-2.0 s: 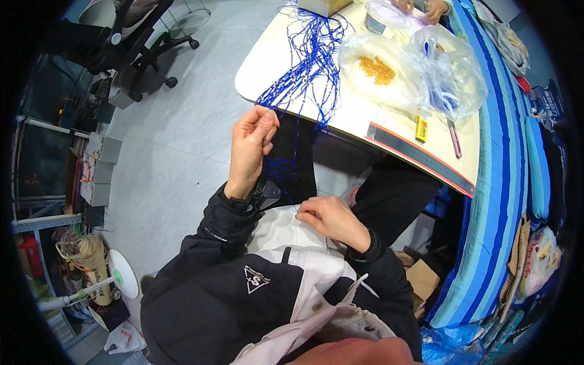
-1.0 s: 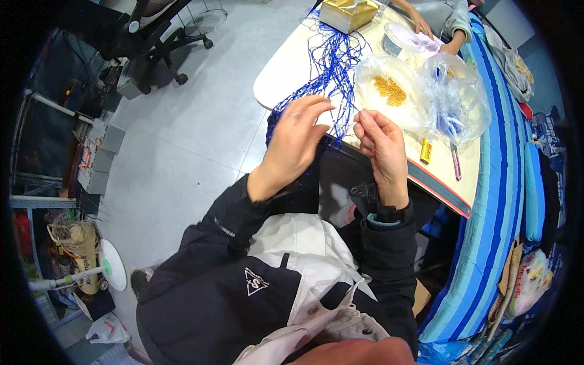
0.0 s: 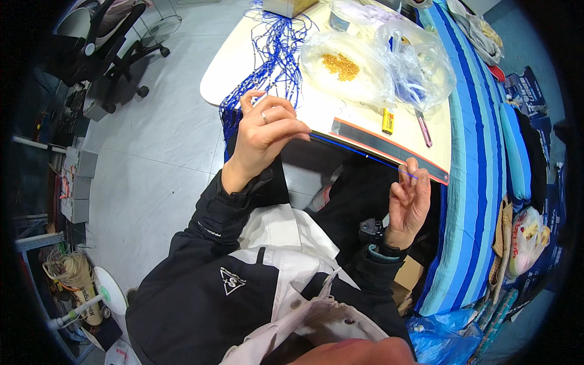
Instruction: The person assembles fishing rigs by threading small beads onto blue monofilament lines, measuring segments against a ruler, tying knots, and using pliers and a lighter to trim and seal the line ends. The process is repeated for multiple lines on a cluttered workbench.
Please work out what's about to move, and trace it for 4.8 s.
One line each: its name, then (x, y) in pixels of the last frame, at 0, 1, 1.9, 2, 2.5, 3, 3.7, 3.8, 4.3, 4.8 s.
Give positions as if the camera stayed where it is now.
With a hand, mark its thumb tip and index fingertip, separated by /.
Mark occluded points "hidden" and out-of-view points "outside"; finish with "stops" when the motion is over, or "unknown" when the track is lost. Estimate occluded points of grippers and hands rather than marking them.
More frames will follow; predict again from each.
blue beaded line: (351, 151) (308, 147) (296, 145) (295, 142) (304, 145) (301, 144) (308, 150) stops
left hand: (306, 138)/(305, 131) (346, 200)/(350, 193) (338, 191)/(341, 187) (338, 191)/(340, 186) (336, 200)/(336, 192) (334, 197)/(335, 184) (335, 193)/(334, 185) (334, 193)/(331, 186) (333, 194)/(338, 188) (334, 190)/(335, 184)
right hand: (419, 173)/(416, 172) (348, 198)/(357, 192) (350, 196)/(349, 190) (344, 197)/(342, 188) (348, 197)/(347, 194) (347, 194)/(348, 191) (345, 194)/(353, 193) stops

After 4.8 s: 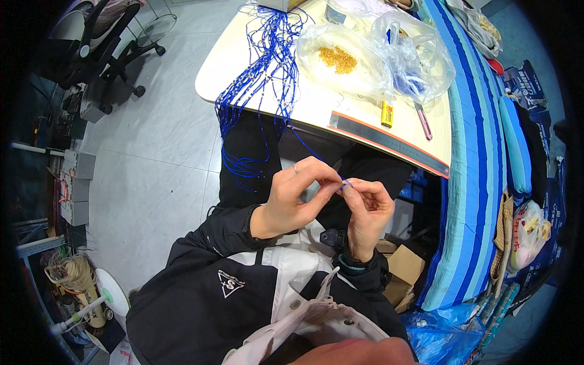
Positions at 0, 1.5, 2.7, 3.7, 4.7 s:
blue beaded line: (308, 148) (321, 145) (338, 139) (347, 139) (342, 143)
left hand: (333, 185)/(335, 179) (337, 195)/(338, 188) (311, 130)/(314, 124) (306, 127)/(308, 123) unknown
right hand: (346, 190)/(352, 185) (368, 182)/(368, 178) (404, 160)/(407, 156) (408, 163)/(412, 161) (409, 160)/(411, 160)

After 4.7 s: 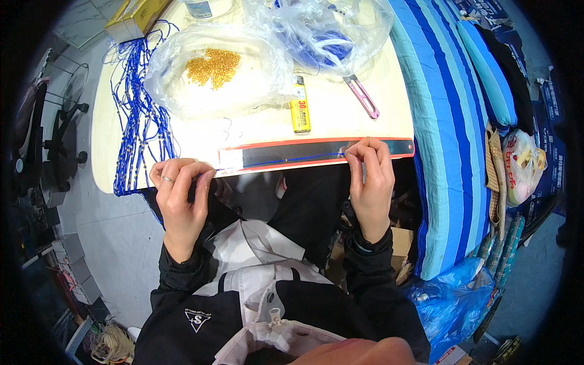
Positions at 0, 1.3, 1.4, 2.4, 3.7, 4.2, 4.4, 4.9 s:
blue beaded line: (260, 165) (255, 166) (257, 165) (249, 166) (217, 216) stops
right hand: (353, 153)/(356, 154) (359, 157)/(362, 155) (356, 157)/(359, 155) (353, 177)/(357, 173) (304, 232)/(304, 234) stops

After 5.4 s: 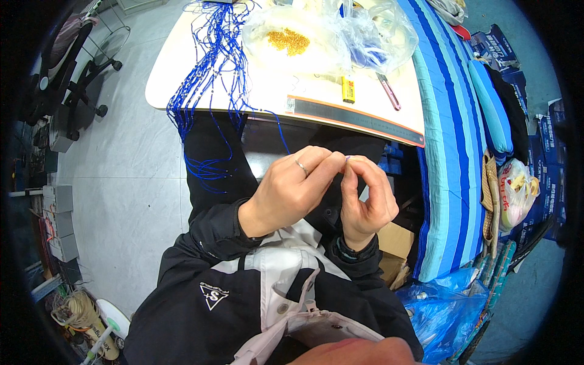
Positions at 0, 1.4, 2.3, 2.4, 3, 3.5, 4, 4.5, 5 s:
blue beaded line: (283, 137) (272, 144) (270, 141) (270, 141) (270, 142) (270, 142) (269, 140) stops

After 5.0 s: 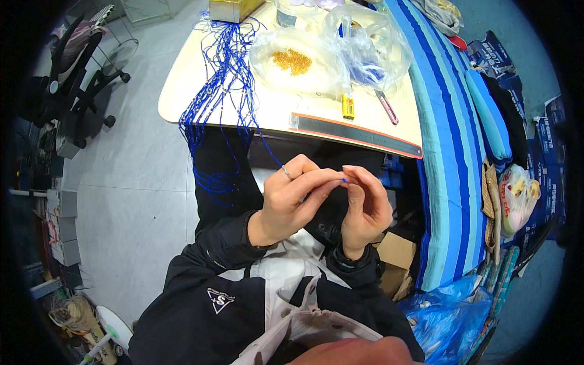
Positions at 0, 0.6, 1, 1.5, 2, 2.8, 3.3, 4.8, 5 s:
blue beaded line: (272, 154) (273, 155) (272, 157) (271, 155) (269, 148) (271, 132) (306, 140) stops
left hand: (334, 182)/(338, 173) (333, 182)/(336, 173) (332, 184)/(337, 173) (323, 174)/(341, 159) (325, 173)/(330, 168) (327, 165)/(339, 135) (272, 136)/(276, 129) (265, 132)/(267, 128) (265, 131)/(267, 128)
right hand: (347, 181)/(350, 174) (343, 180)/(348, 173) (345, 180)/(349, 174) (358, 180)/(347, 164) (335, 178)/(339, 172) (356, 162)/(353, 159) (378, 151)/(382, 152) (383, 148)/(386, 145) (372, 149)/(376, 146)

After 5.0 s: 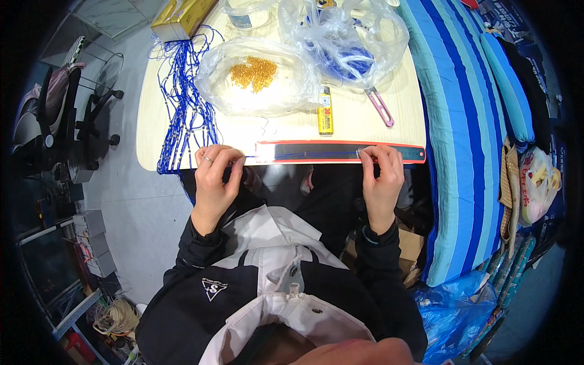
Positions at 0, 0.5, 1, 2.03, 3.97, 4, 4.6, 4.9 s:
blue beaded line: (285, 158) (283, 156) (285, 155) (289, 153) (213, 219) (214, 221) (218, 225) (217, 224)
pink thread snips: (381, 107) (381, 107) (381, 107) (381, 107) (323, 223) (323, 230) (292, 255) (293, 255)
right hand: (363, 156)/(368, 153) (369, 156)/(373, 155) (371, 155)/(376, 157) (364, 155)/(371, 155) (318, 237)/(312, 218) (315, 244)/(310, 225) (281, 262)/(282, 245) (281, 261)/(281, 244)

